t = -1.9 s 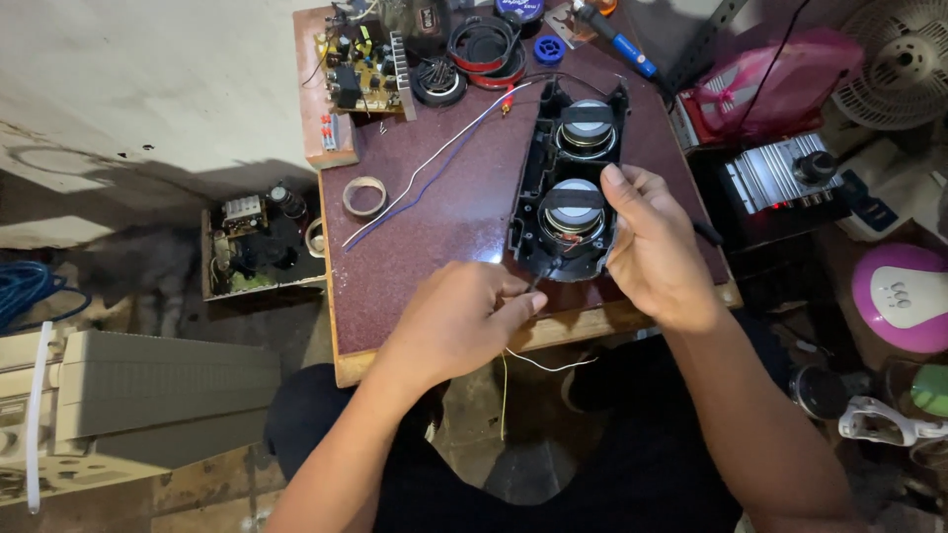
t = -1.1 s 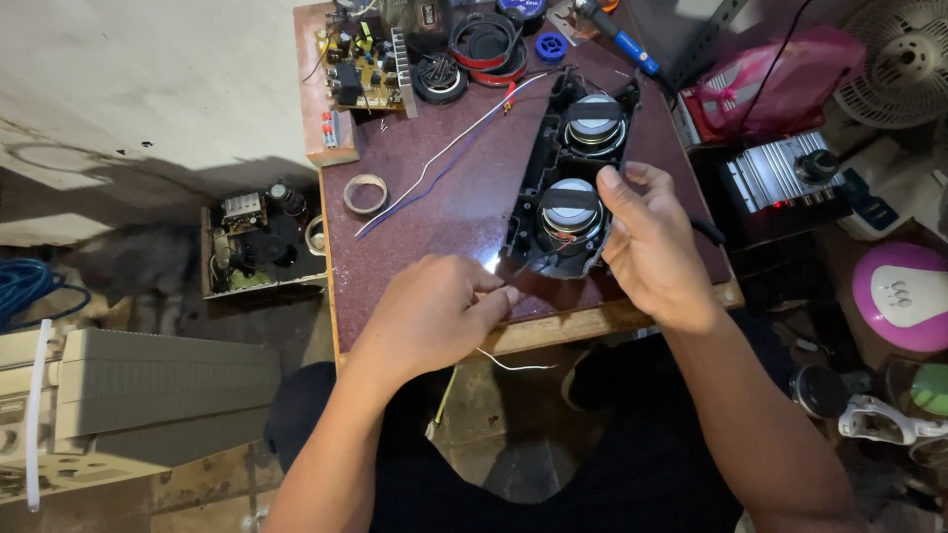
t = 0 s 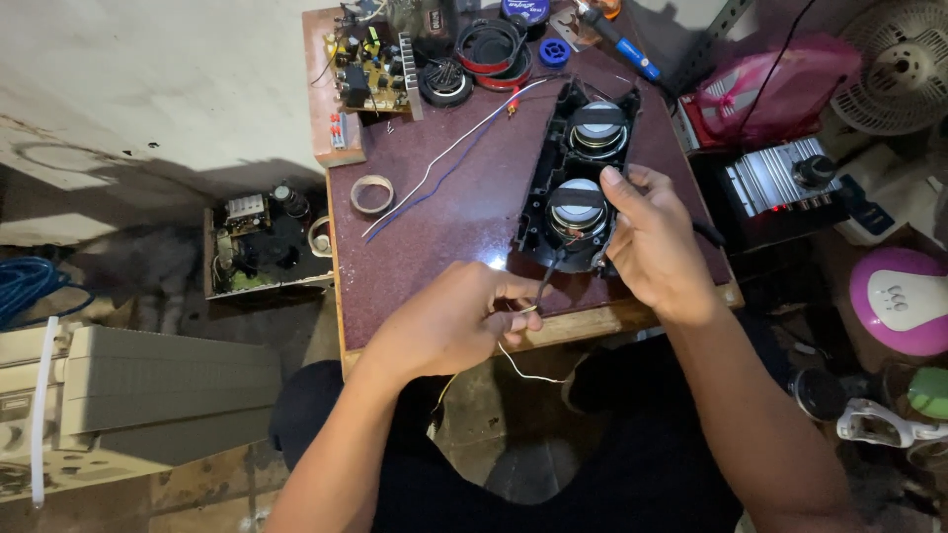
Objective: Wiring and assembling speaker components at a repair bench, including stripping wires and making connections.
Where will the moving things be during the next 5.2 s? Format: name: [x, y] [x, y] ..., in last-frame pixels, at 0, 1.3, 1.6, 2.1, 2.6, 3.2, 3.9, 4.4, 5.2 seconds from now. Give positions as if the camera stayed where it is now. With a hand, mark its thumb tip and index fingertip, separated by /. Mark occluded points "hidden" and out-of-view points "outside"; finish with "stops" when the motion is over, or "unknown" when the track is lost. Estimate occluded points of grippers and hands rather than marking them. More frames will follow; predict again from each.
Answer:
black housing with two speakers: [581, 178] [591, 178] [577, 177] [553, 177] [542, 180] [537, 186] [554, 183] stops
speaker cable with yellow and white leads: [499, 339] [515, 326] stops
left hand: [518, 327]/[548, 302] [492, 272]/[495, 251] [478, 259]/[477, 239] [493, 245]/[511, 234] [520, 247]/[510, 226] [517, 254]/[506, 234] [531, 249]/[524, 250] [509, 258]/[502, 254] [511, 259]/[504, 257]
right hand: [601, 163]/[624, 160] [616, 167]/[626, 169] [599, 167]/[616, 166] [580, 172]/[597, 162] [566, 174]/[584, 160] [562, 176]/[557, 162] [854, 101]/[840, 100] [822, 130]/[811, 129] [777, 126]/[768, 136]

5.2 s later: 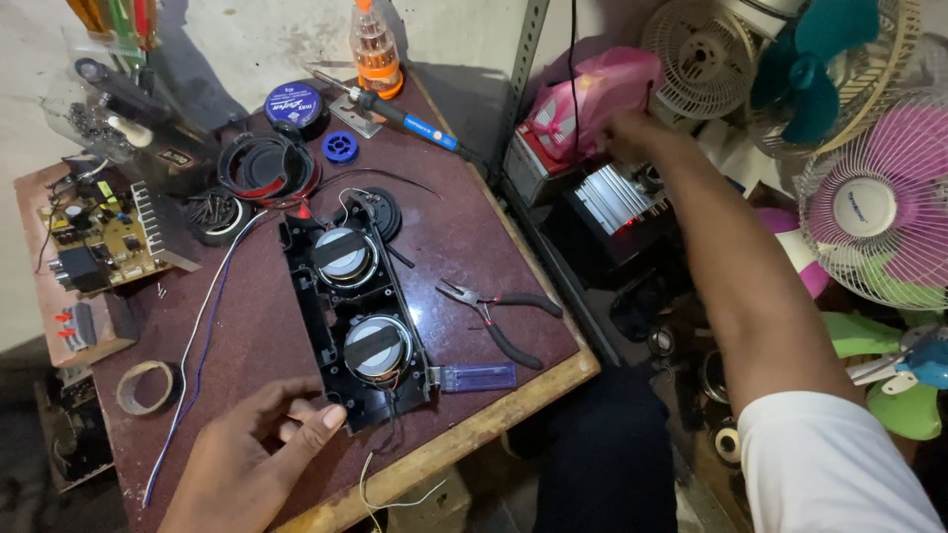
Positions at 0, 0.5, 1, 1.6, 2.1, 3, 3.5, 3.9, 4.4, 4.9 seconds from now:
red and black wire pair: hidden hidden hidden hidden hidden [638, 106] [597, 91] [572, 171] [206, 473] [233, 447]
left hand: [334, 412]/[334, 402] [335, 414]/[334, 395] [334, 413]/[333, 393] [334, 413]/[334, 392] [336, 409]/[333, 389] [340, 412]/[336, 389] [324, 413]/[324, 388] [188, 489]/[206, 428] outside outside
right hand: [604, 147]/[600, 158] [604, 144]/[606, 154] [602, 150]/[592, 139] [601, 143]/[579, 146] [610, 139]/[594, 146] [598, 107]/[588, 132] [650, 105]/[645, 111] [649, 85]/[632, 125] [234, 353]/[234, 378] [248, 306]/[242, 315]

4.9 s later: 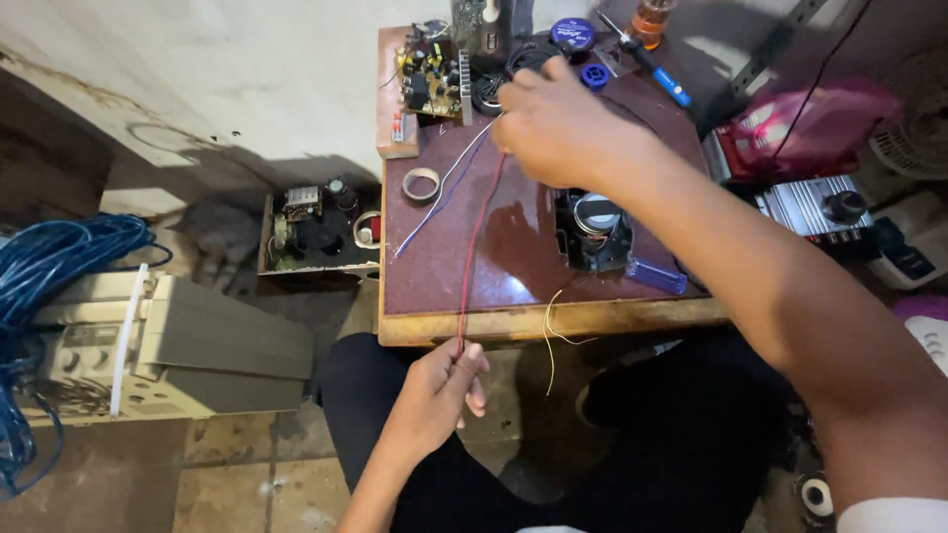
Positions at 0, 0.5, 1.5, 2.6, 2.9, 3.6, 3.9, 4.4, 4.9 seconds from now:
speaker cable with yellow and white leads: [548, 315] [548, 315] [565, 308] [573, 297] [569, 303] [584, 311] [590, 313] [594, 312] [601, 301]
red and black wire pair: [476, 237] [481, 230] [488, 202] stops
left hand: [477, 349]/[486, 377] [447, 347]/[457, 354] [570, 301]/[568, 290] [577, 298]/[589, 281] [576, 294]/[592, 280] [593, 291]/[596, 273] [595, 290]/[599, 276] [605, 291]/[610, 277] [596, 293]/[608, 282]
right hand: [531, 142]/[520, 149] [519, 134]/[520, 136] [639, 271]/[637, 250] [600, 264]/[588, 264] [606, 257]/[596, 256] [589, 326]/[590, 301] [603, 324]/[594, 315] [600, 304]/[602, 292] [614, 285]/[606, 277]

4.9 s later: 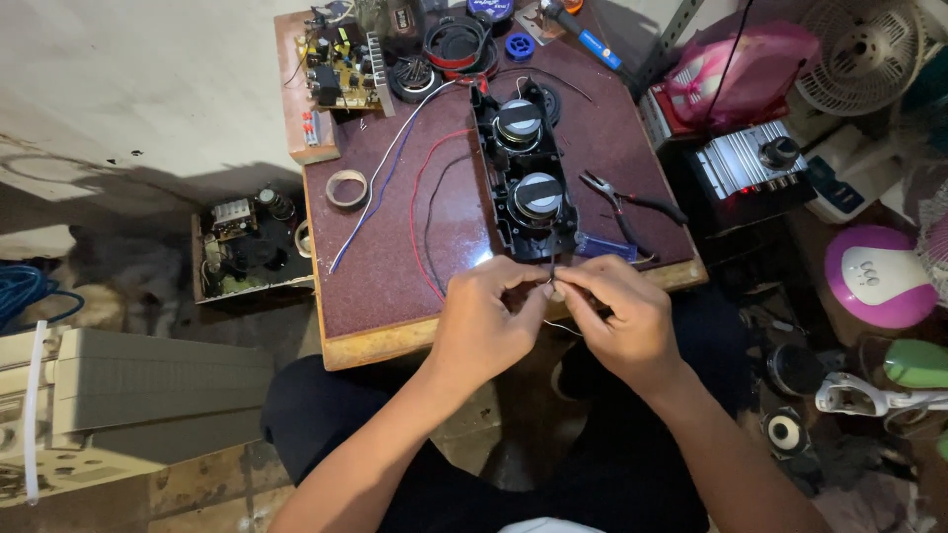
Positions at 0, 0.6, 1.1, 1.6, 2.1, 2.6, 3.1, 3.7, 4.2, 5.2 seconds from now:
speaker cable with yellow and white leads: [551, 293] [545, 301] [558, 294] [556, 292] [546, 304] [548, 305] [557, 312] [570, 288] [576, 279] [571, 232]
metal utility knife: hidden hidden hidden hidden hidden outside outside [706, 233] [619, 269] [709, 167]
left hand: [544, 288]/[555, 274] [545, 291]/[540, 295] [549, 284]/[554, 278] [555, 282]/[551, 275] [549, 290]/[541, 291] [553, 291]/[540, 299] [565, 286]/[544, 289] [559, 269]/[574, 265] [570, 262]/[582, 267] [564, 229]/[574, 239]
right hand: [562, 277]/[552, 270] [550, 284]/[555, 284] [568, 275]/[560, 274] [585, 290]/[569, 270] [521, 27]/[518, 22] outside outside [694, 300]/[694, 234] [586, 280]/[595, 272] [695, 206]/[666, 193]

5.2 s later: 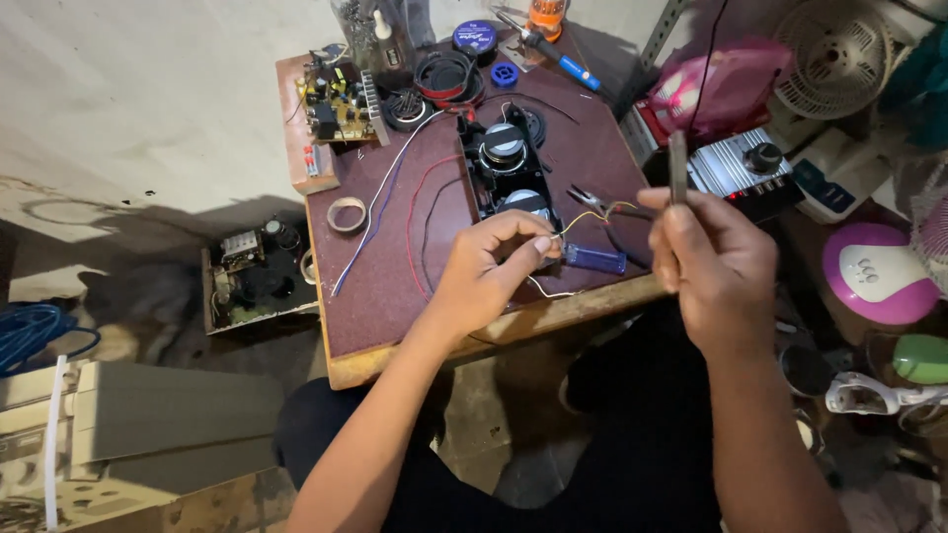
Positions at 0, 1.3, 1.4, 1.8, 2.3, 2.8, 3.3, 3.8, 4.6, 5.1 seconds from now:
metal utility knife: [678, 178] [596, 260] [599, 260] [602, 274] [590, 277] [588, 278] [588, 279] [585, 278] stops
right hand: [668, 214]/[641, 203] [601, 285]/[585, 263] [606, 280]/[588, 276] [599, 281]/[595, 284] [577, 291]/[581, 286] [573, 290]/[577, 288] [573, 290]/[579, 288] [571, 289]/[575, 285] [573, 297]/[575, 294] [569, 289]/[572, 286]

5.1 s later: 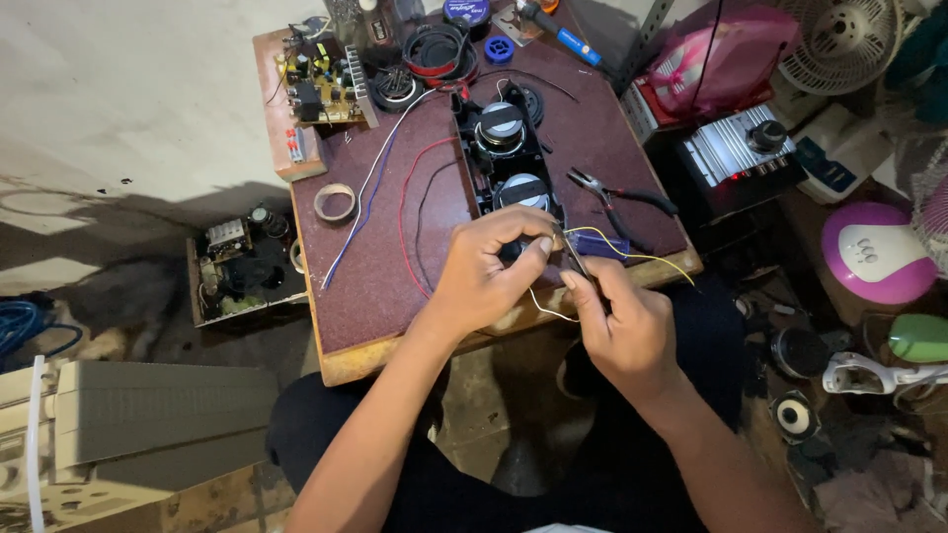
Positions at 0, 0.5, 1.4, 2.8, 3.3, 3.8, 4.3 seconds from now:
speaker cable with yellow and white leads: [554, 241] [557, 240] [552, 241] [539, 261] [534, 255] [544, 250] [545, 251]
metal utility knife: [582, 269] [585, 270] [580, 272] [601, 114] [588, 141] stops
left hand: [549, 236]/[559, 246] [549, 232]/[552, 249] [544, 232]/[550, 245] [534, 260]/[529, 261] [532, 258]/[532, 254] [541, 253]/[540, 235] [542, 249]/[545, 240]
right hand: [571, 278]/[573, 275] [573, 278]/[576, 275] [560, 277]/[566, 272] [603, 119]/[602, 104] [575, 180]/[570, 164] [556, 242]/[550, 236] [555, 243]/[547, 244]

